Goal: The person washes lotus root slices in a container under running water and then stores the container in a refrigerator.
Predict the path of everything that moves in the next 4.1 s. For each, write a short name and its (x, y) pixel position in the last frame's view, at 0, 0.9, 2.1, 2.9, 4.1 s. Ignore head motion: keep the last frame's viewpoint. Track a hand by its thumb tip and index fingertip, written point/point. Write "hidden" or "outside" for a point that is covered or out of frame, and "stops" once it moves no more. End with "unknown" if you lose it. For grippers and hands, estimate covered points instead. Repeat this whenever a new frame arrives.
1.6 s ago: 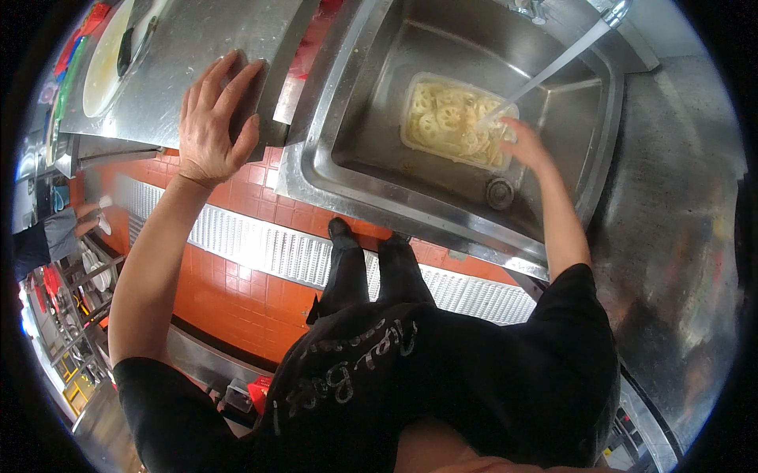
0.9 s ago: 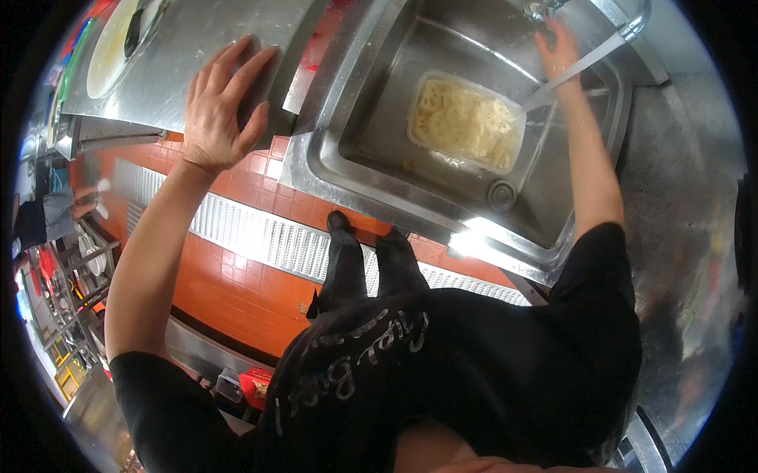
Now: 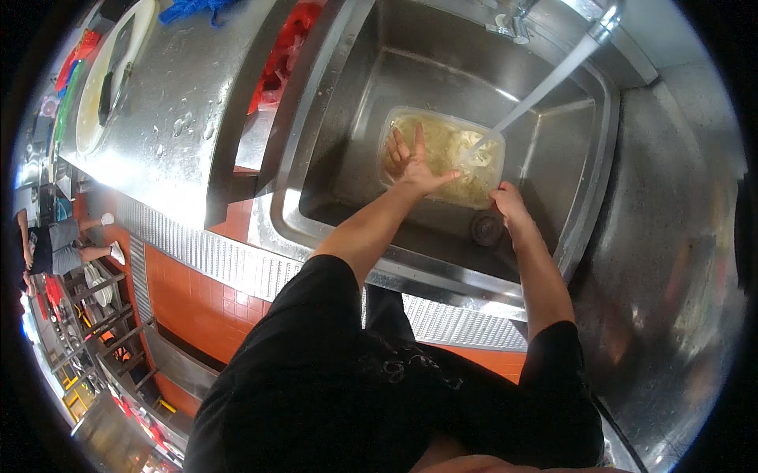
left hand: (456, 179)/(416, 123) (444, 175)/(407, 119) (441, 171)/(401, 119) (430, 161)/(398, 117) (418, 172)/(412, 148)
right hand: (487, 192)/(487, 189) (472, 198)/(475, 201) (475, 191)/(475, 192) (468, 190)/(465, 183) (497, 174)/(502, 162)

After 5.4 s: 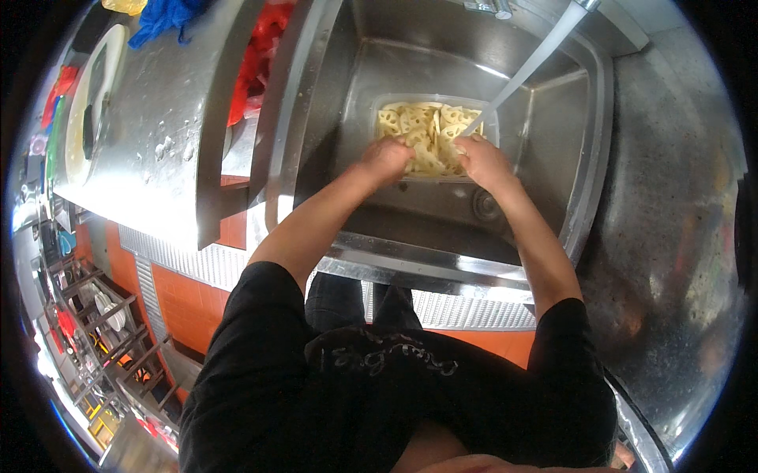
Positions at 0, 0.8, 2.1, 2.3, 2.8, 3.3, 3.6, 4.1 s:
left hand: (402, 166)/(409, 161) (421, 143)/(414, 128) (432, 143)/(442, 121) (430, 166)/(442, 137) (424, 129)/(426, 107) (421, 150)/(423, 125) (410, 182)/(413, 165) (404, 173)/(408, 156)
right hand: (461, 157)/(455, 145) (469, 141)/(473, 133) (479, 166)/(478, 150) (464, 168)/(458, 141) (482, 177)/(481, 158) (507, 264)/(515, 246) (485, 273)/(506, 249) (482, 263)/(504, 243)

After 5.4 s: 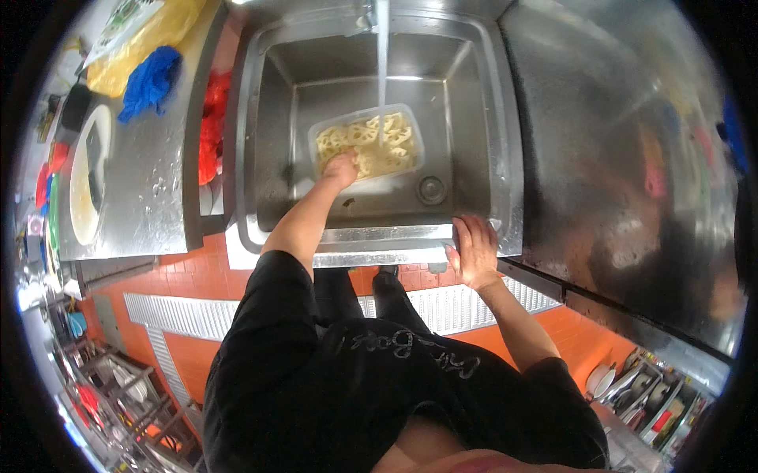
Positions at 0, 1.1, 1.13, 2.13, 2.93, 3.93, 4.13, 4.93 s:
metal faucet handle: (365, 20) (365, 20) (365, 20) (365, 20) (365, 20) (365, 20) (365, 20) (332, 16)
left hand: (355, 166)/(352, 160) (400, 166)/(400, 136) (400, 167)/(400, 138) (365, 169)/(351, 139) (377, 166)/(378, 138) (389, 81)/(393, 87) (413, 53)/(417, 60) (371, 30)/(357, 13)
right hand: (446, 249)/(457, 218) (449, 253)/(460, 224) (449, 253)/(460, 225) (447, 250)/(458, 222) (447, 251)/(458, 224) (445, 250)/(456, 221) (450, 248)/(461, 220) (456, 238)/(460, 214)

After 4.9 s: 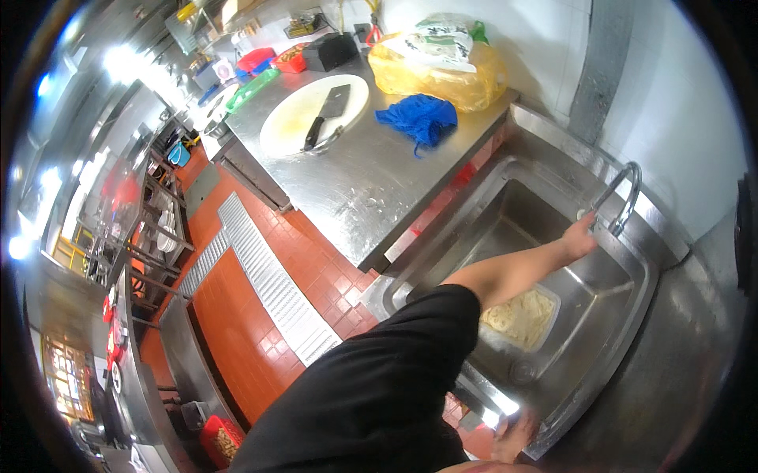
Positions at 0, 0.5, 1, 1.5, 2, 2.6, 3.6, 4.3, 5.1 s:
clear plastic container of lotus root slices: (519, 315) (516, 309) (526, 313) (503, 366) (463, 405) (454, 408) (469, 409) (493, 402) (490, 392)
left hand: (592, 239)/(594, 216) (484, 297)/(478, 286) (482, 291)/(483, 286) (442, 293)/(462, 283) (440, 316)/(466, 316) (486, 321)/(502, 339) (504, 335)/(507, 362) (462, 363)/(491, 364) (437, 390)/(462, 368)
right hand: (508, 418)/(525, 407) (542, 337)/(552, 332) (562, 349)/(563, 343) (556, 412)/(564, 398) outside/(477, 469) outside outside (520, 451)/(530, 444) (563, 392)/(565, 387)

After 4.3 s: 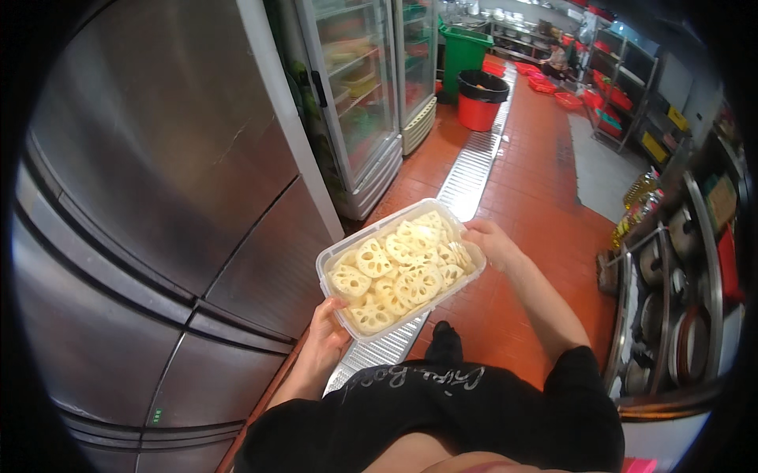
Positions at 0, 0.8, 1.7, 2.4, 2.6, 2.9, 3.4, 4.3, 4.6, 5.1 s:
clear plastic container of lotus root slices: (400, 270) (381, 281) (375, 291) (427, 241) (437, 238) (449, 231) (482, 158) (428, 12) outside outside
glass refrigerator door: (355, 89) (355, 89) (378, 124) (490, 122) (482, 103) stops
left hand: (346, 305)/(356, 282) (384, 347)/(359, 324) (415, 340)/(374, 327) (428, 310)/(398, 286) (429, 307)/(402, 280) (432, 301)/(409, 272) (413, 181)/(419, 170) outside outside outside
right hand: (462, 237)/(456, 235) (398, 203)/(396, 209) (412, 210)/(407, 206) (581, 164)/(564, 163) (574, 204)/(562, 200) (500, 152)/(470, 172) (541, 135)/(506, 140) (514, 10)/(479, 18) outside outside

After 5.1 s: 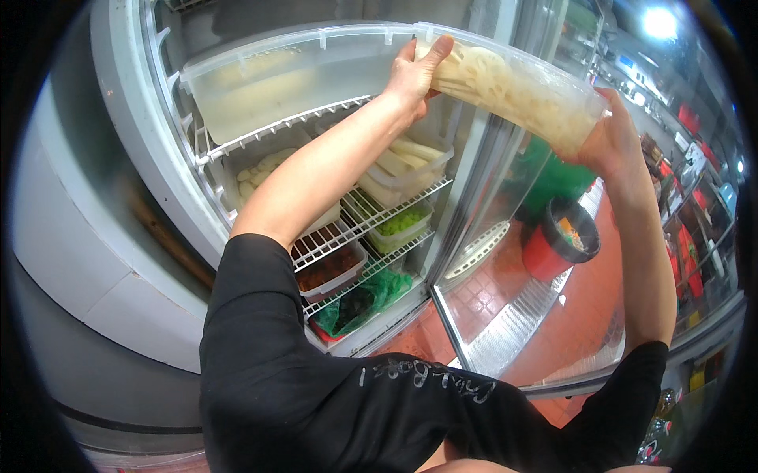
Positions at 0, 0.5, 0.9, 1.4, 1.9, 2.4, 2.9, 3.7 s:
clear plastic container of lotus root slices: (512, 90) (503, 81) (488, 74) (449, 65) (436, 69) (431, 66) (441, 65) hidden
left hand: (449, 39)/(438, 46) (441, 29)/(429, 46) (433, 70)/(423, 52) (449, 167)/(447, 116) (372, 219)/(360, 176) (303, 300)/(291, 280) (305, 363)/(299, 355) (357, 446)/(350, 440)
right hand: (592, 83)/(561, 86) (574, 69)/(548, 73) (547, 56)/(528, 65) (481, 39)/(464, 51) (440, 53)/(464, 68) (433, 53)/(440, 49) (471, 111)/(472, 96) (485, 418)/(483, 417)

